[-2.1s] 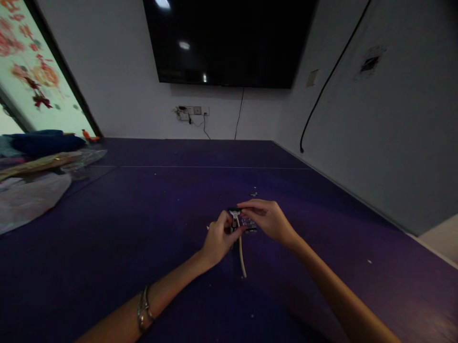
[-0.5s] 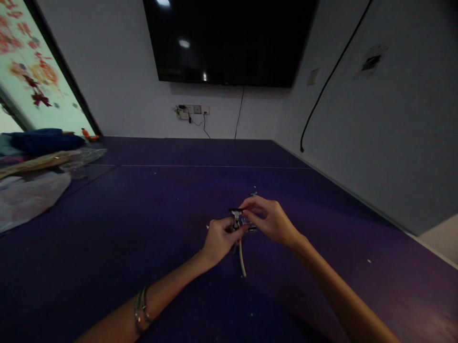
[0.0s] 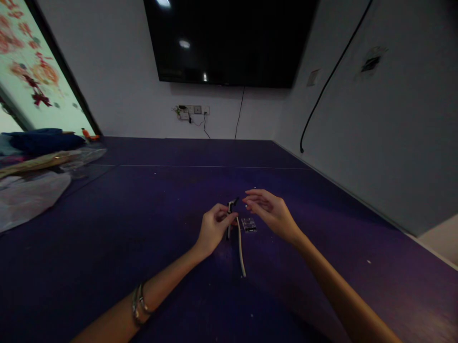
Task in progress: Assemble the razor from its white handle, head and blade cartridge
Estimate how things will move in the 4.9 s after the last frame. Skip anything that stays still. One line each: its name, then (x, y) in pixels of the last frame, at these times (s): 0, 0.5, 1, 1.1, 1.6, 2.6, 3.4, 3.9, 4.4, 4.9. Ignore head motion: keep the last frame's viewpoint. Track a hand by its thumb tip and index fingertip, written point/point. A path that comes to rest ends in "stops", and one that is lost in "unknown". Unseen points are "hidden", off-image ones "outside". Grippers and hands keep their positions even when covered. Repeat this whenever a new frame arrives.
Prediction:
razor with white and black handle: (230, 215) (226, 213) (230, 215) (231, 219) (229, 231) stops
small dark blade cartridge: (253, 194) (253, 194) (253, 194) (253, 194) (253, 194) (253, 194) (253, 193) (256, 192) (244, 197) (236, 201)
left hand: (237, 214)/(232, 214) (229, 202)/(234, 205) (232, 210)/(232, 218) (228, 211)/(226, 221) (219, 201)/(217, 213) (219, 203)/(217, 214) (219, 205)/(218, 215) (219, 207)/(219, 216) (234, 201)/(235, 199) (238, 207)/(238, 208)
right hand: (248, 205)/(245, 196) (232, 224)/(236, 233) (229, 229)/(234, 242) (231, 231)/(237, 244) (230, 238)/(237, 250) (265, 198)/(259, 195) (259, 195)/(254, 194) (261, 195)/(256, 192) (250, 201)/(248, 193) (241, 211)/(239, 199)

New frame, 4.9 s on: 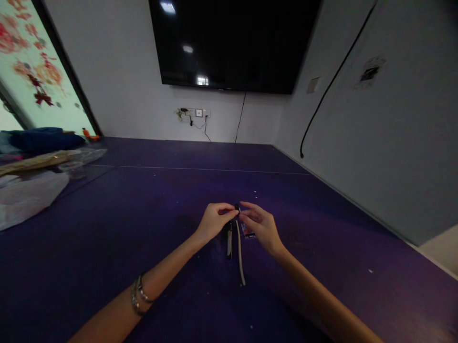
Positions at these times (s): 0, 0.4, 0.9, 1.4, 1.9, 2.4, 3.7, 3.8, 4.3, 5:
small dark blade cartridge: (238, 208) (232, 210) (238, 221) (242, 217) (255, 221) (252, 227) hidden hidden hidden hidden
left hand: (238, 212)/(238, 213) (232, 214)/(233, 214) (235, 224)/(238, 224) (237, 218)/(238, 211) (251, 240)/(249, 218) (249, 238)/(251, 221) (247, 227)/(249, 213) (243, 217)/(245, 207) (221, 216)/(218, 220) (233, 242)/(225, 245)
right hand: (242, 216)/(240, 204) (245, 216)/(240, 207) (244, 224)/(238, 221) (253, 220)/(247, 218) (261, 224)/(259, 224) (257, 229)/(254, 229) (257, 231)/(250, 222) (256, 235)/(248, 221) (254, 234)/(248, 220) (256, 219)/(250, 219)

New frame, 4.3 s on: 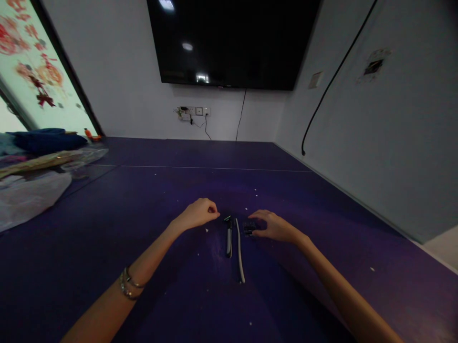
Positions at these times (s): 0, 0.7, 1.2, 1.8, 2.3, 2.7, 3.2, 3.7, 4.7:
razor with white and black handle: (229, 237) (229, 234) (227, 227) (256, 221) (307, 231) (306, 233) hidden hidden (310, 240)
long curved off-white handle: (239, 251) (239, 251) (239, 251) (239, 251) (242, 253) (240, 253) (275, 242) (290, 242) (325, 239)
left hand: (220, 215)/(218, 218) (233, 241)/(226, 244) (230, 236)/(224, 240) (249, 236)/(241, 235) (245, 249)/(237, 251) (239, 245)/(234, 249) (267, 236)/(261, 238) (281, 240)/(271, 240) (246, 234)/(249, 218)
right hand: (254, 232)/(248, 219) (256, 217)/(250, 217) (249, 217)/(247, 215) (254, 216)/(252, 212) (304, 226)/(301, 227) (304, 230)/(301, 229) (274, 219)/(272, 215) (280, 222)/(279, 221) (315, 226)/(316, 231)

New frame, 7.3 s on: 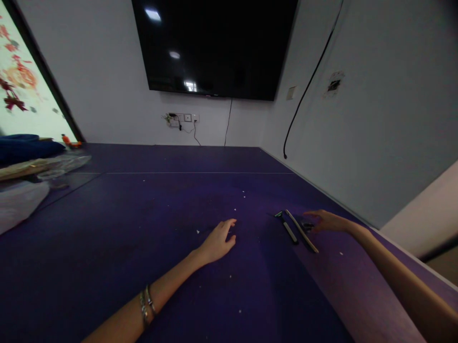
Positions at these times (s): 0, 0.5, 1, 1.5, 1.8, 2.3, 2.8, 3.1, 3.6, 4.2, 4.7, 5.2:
razor with white and black handle: (288, 228) (288, 228) (288, 228) (288, 228) (288, 228) (288, 228) (288, 228) (286, 228) (287, 228) (251, 213) (239, 221) (217, 233)
left hand: (233, 236)/(238, 222) (199, 226)/(203, 214) (185, 224)/(189, 217) (186, 225)/(188, 217) (186, 225)/(189, 217) (185, 225)/(189, 217) (185, 225)/(188, 217) (186, 224)/(189, 217) (186, 223)/(188, 216) (241, 218)/(241, 223) (243, 214)/(240, 222) (225, 224)/(217, 231)

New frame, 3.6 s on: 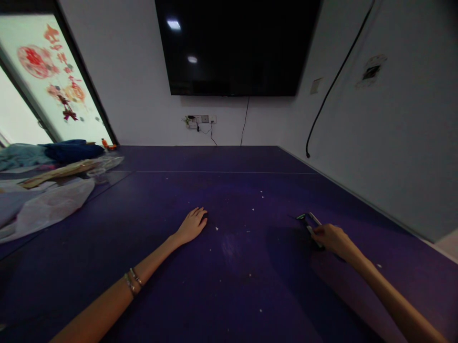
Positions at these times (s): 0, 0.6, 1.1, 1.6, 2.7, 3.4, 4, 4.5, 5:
razor with white and black handle: (311, 232) (273, 213) (261, 219) (238, 230) (229, 229) (231, 226) (229, 221) (229, 221) (229, 226)
long curved off-white handle: (316, 219) (316, 219) (316, 219) (316, 219) (316, 219) (299, 230) (240, 230) stops
left hand: (206, 219)/(207, 213) (261, 217)/(260, 222) (263, 214)/(260, 222) (243, 222)/(236, 229) (234, 229)/(226, 234) (234, 228)/(228, 231) (234, 227)/(227, 230) (234, 227)/(228, 230) (231, 219)/(225, 225)
right hand: (314, 235)/(315, 241) (279, 221)/(275, 218) (266, 228)/(263, 228) (276, 228)/(276, 225) (331, 237)/(336, 244) (297, 235)/(302, 245) (239, 234)/(243, 240) (238, 235)/(244, 240) (308, 226)/(297, 218)

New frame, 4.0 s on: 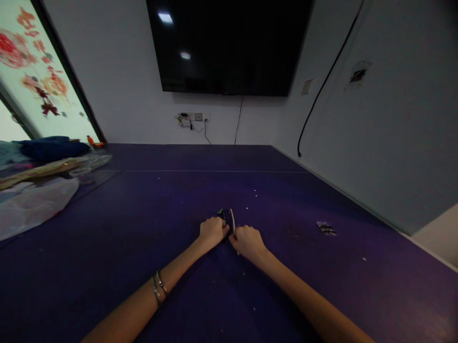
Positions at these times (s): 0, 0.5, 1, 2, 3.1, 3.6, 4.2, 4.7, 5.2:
clear pack of blade cartridges: (326, 229) (326, 229) (318, 225) (306, 220) (247, 222) stops
left hand: (228, 226)/(221, 230) (228, 226)/(222, 230) (225, 219)/(219, 225) (213, 214)/(211, 220) (206, 212)/(206, 218) (205, 210)/(204, 217) (188, 206)/(184, 201) stops
right hand: (233, 234)/(237, 239) (232, 234)/(238, 239) (300, 223)/(290, 216) (309, 225)/(298, 215) (249, 229)/(242, 211) (249, 229)/(243, 209) (275, 218)/(272, 211) stops

